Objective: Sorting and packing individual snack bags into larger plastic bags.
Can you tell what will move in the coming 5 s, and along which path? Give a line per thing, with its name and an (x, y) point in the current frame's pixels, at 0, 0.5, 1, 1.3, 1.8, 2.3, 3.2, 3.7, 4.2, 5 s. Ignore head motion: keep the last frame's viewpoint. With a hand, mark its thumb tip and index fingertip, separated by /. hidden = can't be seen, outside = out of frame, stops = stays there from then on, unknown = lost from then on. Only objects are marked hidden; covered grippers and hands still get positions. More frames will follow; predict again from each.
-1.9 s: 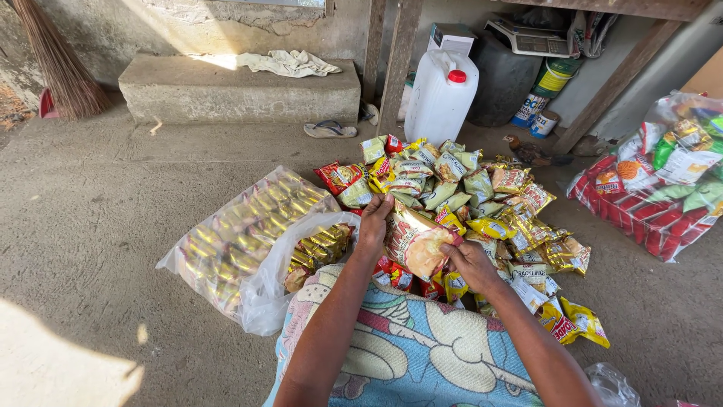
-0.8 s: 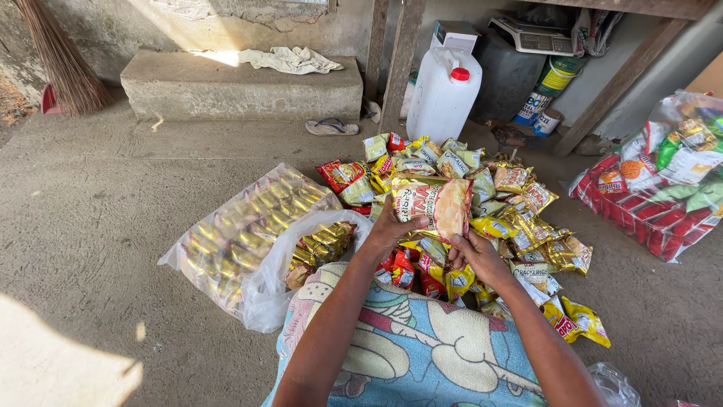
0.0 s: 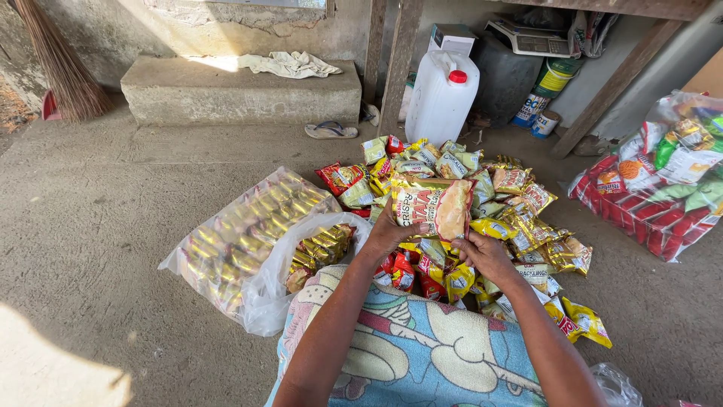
stack of gold Crispy Patata snack bags: (430, 208) (436, 239) (441, 236) (440, 237) (437, 246) (440, 245) (443, 253) (438, 252) (442, 251) (441, 241)
left hand: (426, 227)/(409, 195) (418, 249)/(425, 223) (437, 238)/(419, 191) (439, 254)/(425, 219) (435, 266)/(430, 229) (443, 267)/(430, 230) (442, 269)/(428, 230) (441, 267)/(430, 229) (444, 266)/(429, 233) (443, 250)/(427, 224)
right hand: (454, 243)/(458, 248) (438, 249)/(455, 215) (458, 234)/(468, 230) (454, 239)/(465, 224) (437, 241)/(442, 234) (447, 234)/(454, 232) (451, 228)/(452, 227) (438, 251)/(443, 225) (458, 230)/(450, 220) (470, 222)/(492, 193)

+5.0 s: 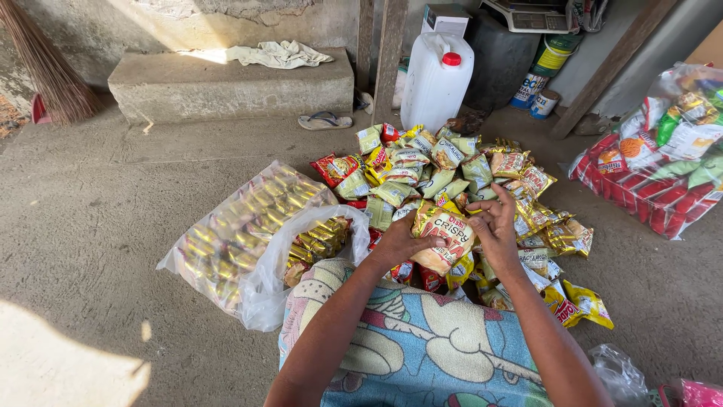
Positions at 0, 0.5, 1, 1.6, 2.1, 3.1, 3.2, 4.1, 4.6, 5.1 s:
stack of gold Crispy Patata snack bags: (442, 236) (443, 234) (442, 233) (439, 236) (441, 241) (403, 240) (386, 236) (296, 265) (271, 277) (258, 291)
large clear plastic bag of gold snack packs: (259, 242) (259, 242) (259, 242) (259, 242) (259, 242) (259, 242) (259, 242) (252, 234) (245, 230) (249, 228)
left hand: (444, 246)/(427, 219) (444, 241)/(428, 213) (443, 240)/(424, 212) (442, 242)/(429, 219) (447, 252)/(429, 225) (403, 243)/(402, 229) (368, 230)/(362, 210) (255, 295)/(260, 278) (284, 311)/(288, 293) (291, 320)/(294, 298)
right hand: (471, 217)/(493, 185) (453, 228)/(481, 187) (452, 230)/(461, 208) (460, 223)/(463, 218) (455, 226)/(462, 224) (399, 253)/(412, 236) (383, 246)/(390, 229) (308, 272)/(314, 266) (288, 301)/(292, 288) (282, 303)/(284, 295)

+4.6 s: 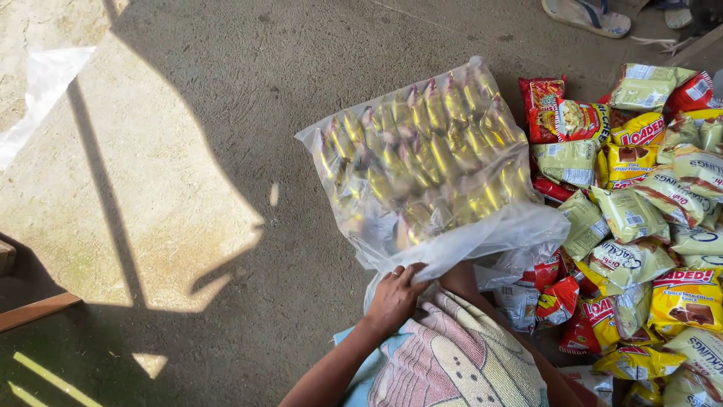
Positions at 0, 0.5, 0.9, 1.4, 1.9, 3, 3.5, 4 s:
stack of gold Crispy Patata snack bags: (418, 226) (395, 227) (377, 207) (367, 201) (364, 203) (366, 205) (373, 201) (381, 204)
large clear plastic bag of gold snack packs: (429, 181) (436, 182) (430, 181) (433, 182) (435, 186) (434, 190) (434, 194) (435, 202)
left hand: (416, 295)/(432, 279) (419, 314)/(436, 295) (385, 246)/(378, 234) (401, 259)/(395, 234) (408, 290)/(403, 271) (370, 274)/(366, 272) (357, 296)/(363, 299) (356, 299)/(358, 295)
right hand: (421, 267)/(432, 251) (412, 257)/(418, 247) (410, 254)/(411, 249) (407, 260)/(412, 253) (407, 262)/(411, 254) (407, 260)/(409, 249) (404, 262)/(403, 252) (403, 274)/(401, 266)

